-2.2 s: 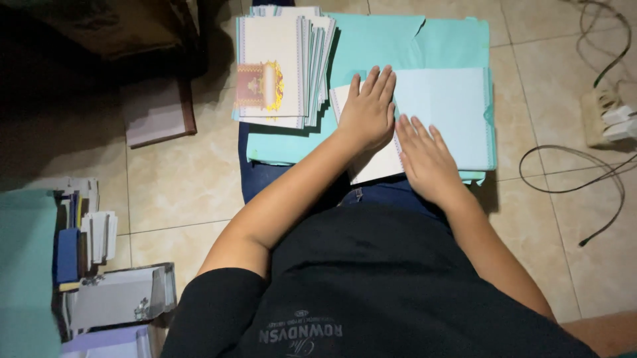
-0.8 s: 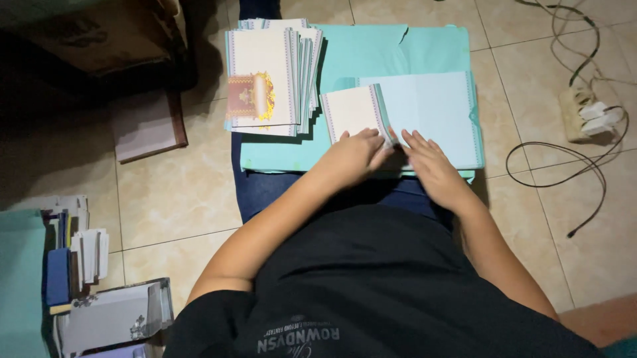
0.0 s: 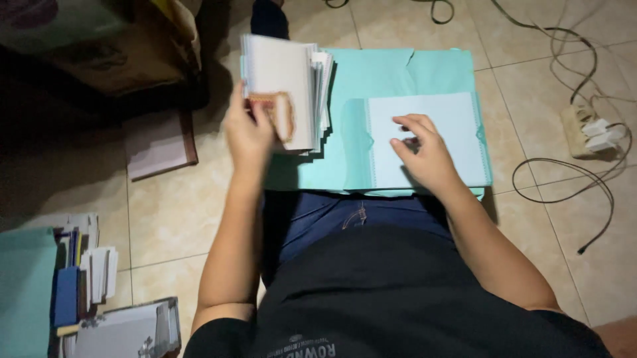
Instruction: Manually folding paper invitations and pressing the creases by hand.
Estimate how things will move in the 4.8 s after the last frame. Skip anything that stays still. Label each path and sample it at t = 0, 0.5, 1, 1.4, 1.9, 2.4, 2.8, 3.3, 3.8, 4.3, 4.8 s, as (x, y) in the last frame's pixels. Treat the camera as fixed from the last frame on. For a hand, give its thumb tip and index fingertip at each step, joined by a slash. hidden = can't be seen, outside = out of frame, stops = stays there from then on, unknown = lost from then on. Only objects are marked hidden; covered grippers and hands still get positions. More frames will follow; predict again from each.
cream and teal invitation with gold ornament: (281, 94) (266, 95) stops
cream and teal invitation with gold ornament: (423, 140) (424, 136) (429, 139) (405, 139) (393, 138) (395, 140) (396, 141) (394, 137) stops
left hand: (260, 104)/(242, 81) (385, 144)/(380, 121) (402, 163)/(419, 133) (368, 124)/(373, 101) (401, 129)/(410, 106) (400, 128)/(405, 101) (402, 129)/(405, 102) (400, 127)/(401, 99) (407, 120)/(416, 97) (402, 125)/(401, 98) (402, 121)/(404, 95)
right hand: (390, 143)/(392, 120) (450, 155)/(495, 130) (457, 159)/(492, 136) (407, 173)/(407, 149) (420, 165)/(402, 141) (423, 157)/(414, 134) (421, 127)/(412, 104) (422, 131)/(421, 108) (422, 151)/(419, 127) (423, 152)/(412, 129) (422, 129)/(413, 105)

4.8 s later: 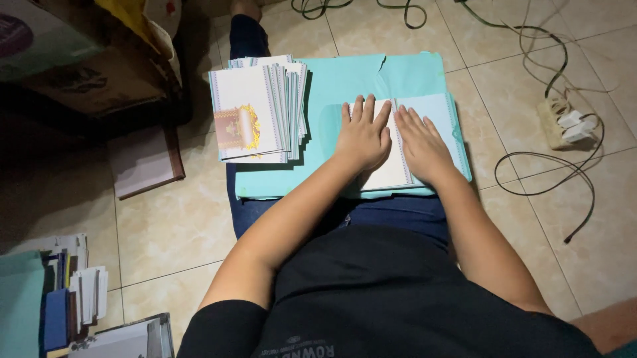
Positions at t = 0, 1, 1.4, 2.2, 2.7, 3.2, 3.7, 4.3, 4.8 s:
cream and teal invitation with gold ornament: (379, 144) (381, 144) (378, 142) (380, 147) (382, 150) (381, 148) (381, 149) (418, 124) (381, 134)
left hand: (386, 129)/(387, 104) (391, 121)/(397, 100) (385, 136)/(388, 111) (384, 138)/(381, 113) (382, 140)/(381, 112) (388, 156)/(402, 119) (388, 152)/(404, 118) (382, 133)/(388, 126) (377, 143)/(378, 103)
right hand: (407, 136)/(396, 113) (415, 159)/(409, 136) (405, 125)/(397, 105) (405, 127)/(391, 106) (423, 173)/(418, 153) (433, 153)/(409, 149) (438, 162)/(414, 156) (470, 143)/(449, 127) (398, 165)/(416, 144)

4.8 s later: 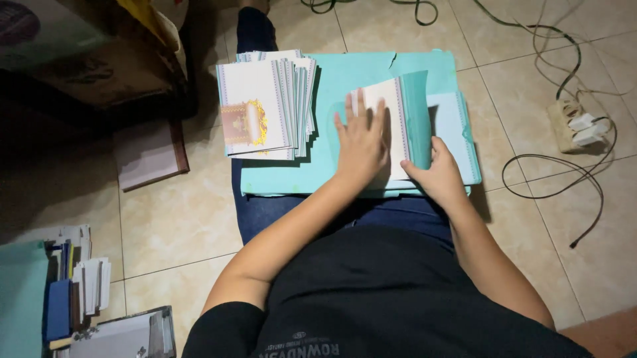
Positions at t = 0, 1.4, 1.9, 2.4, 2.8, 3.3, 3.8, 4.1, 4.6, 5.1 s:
cream and teal invitation with gold ornament: (384, 131) (375, 141) stops
left hand: (379, 140)/(381, 100) (389, 145)/(386, 116) (386, 146)/(385, 116) (385, 146)/(384, 116) (385, 144)/(383, 115) (386, 144)/(383, 115) (385, 144)/(382, 115) (385, 144)/(383, 115) (401, 120)/(404, 98) (385, 146)/(384, 116)
right hand: (400, 162)/(419, 141) (412, 154)/(395, 129) (407, 128)/(389, 104) (407, 147)/(394, 124) (404, 143)/(391, 119) (405, 145)/(393, 120) (404, 144)/(392, 120) (404, 145)/(394, 122) (407, 168)/(400, 144) (400, 128)/(388, 106)

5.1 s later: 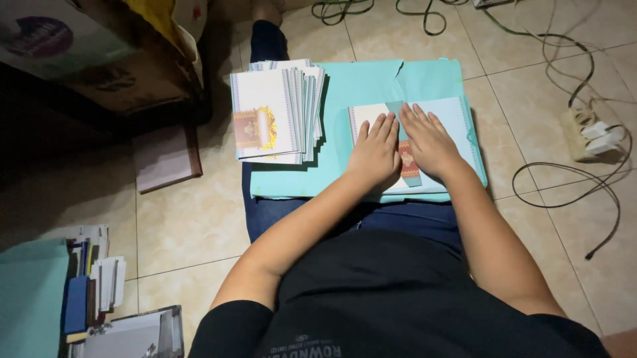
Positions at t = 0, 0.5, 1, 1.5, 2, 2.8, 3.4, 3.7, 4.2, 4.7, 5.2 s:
right hand: (411, 133)/(400, 111) (418, 154)/(405, 131) (419, 165)/(409, 141) (414, 138)/(402, 115) (404, 155)/(409, 127) (396, 166)/(409, 126) (399, 165)/(408, 129) (398, 164)/(406, 133) (398, 164)/(406, 134) (399, 164)/(406, 134) (411, 155)/(405, 133)

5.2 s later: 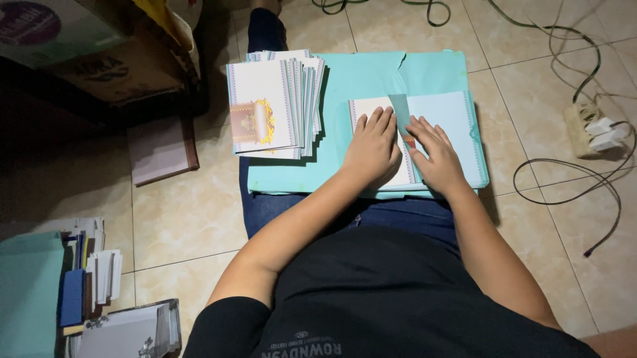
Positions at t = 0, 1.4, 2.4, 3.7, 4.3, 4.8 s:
left hand: (394, 143)/(393, 115) (401, 134)/(402, 108) (392, 153)/(404, 124) (399, 149)/(394, 118) (401, 141)/(393, 111) (389, 139)/(377, 108)
right hand: (411, 151)/(405, 128) (412, 145)/(410, 120) (430, 165)/(428, 125) (410, 144)/(405, 120) (413, 135)/(405, 112) (411, 154)/(402, 129)

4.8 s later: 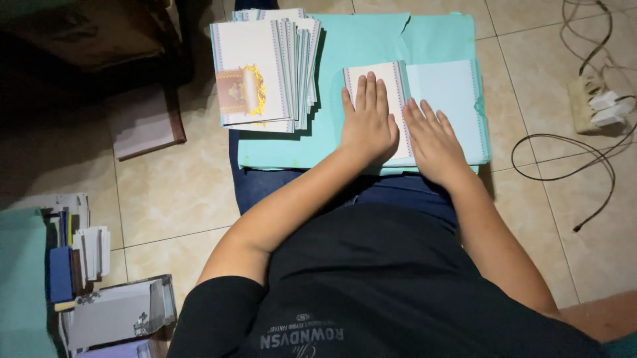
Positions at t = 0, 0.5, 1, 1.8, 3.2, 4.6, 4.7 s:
cream and teal invitation with gold ornament: (379, 112) (382, 114) (381, 116) (389, 74) (261, 77) stops
cream and teal invitation with patterned border: (422, 113) (422, 113) (422, 113) (422, 113) (421, 112) (391, 115) (391, 116)
left hand: (390, 117)/(379, 83) (394, 98)/(375, 67) (384, 83)/(384, 63) (384, 124)/(384, 100) (424, 132)/(423, 114) (407, 116)/(411, 86) (406, 113)/(411, 84)
right hand: (412, 133)/(404, 107) (407, 120)/(405, 89) (406, 103)/(402, 78) (386, 145)/(385, 103) (464, 132)/(485, 103) (422, 115)/(416, 88) (423, 108)/(417, 81)

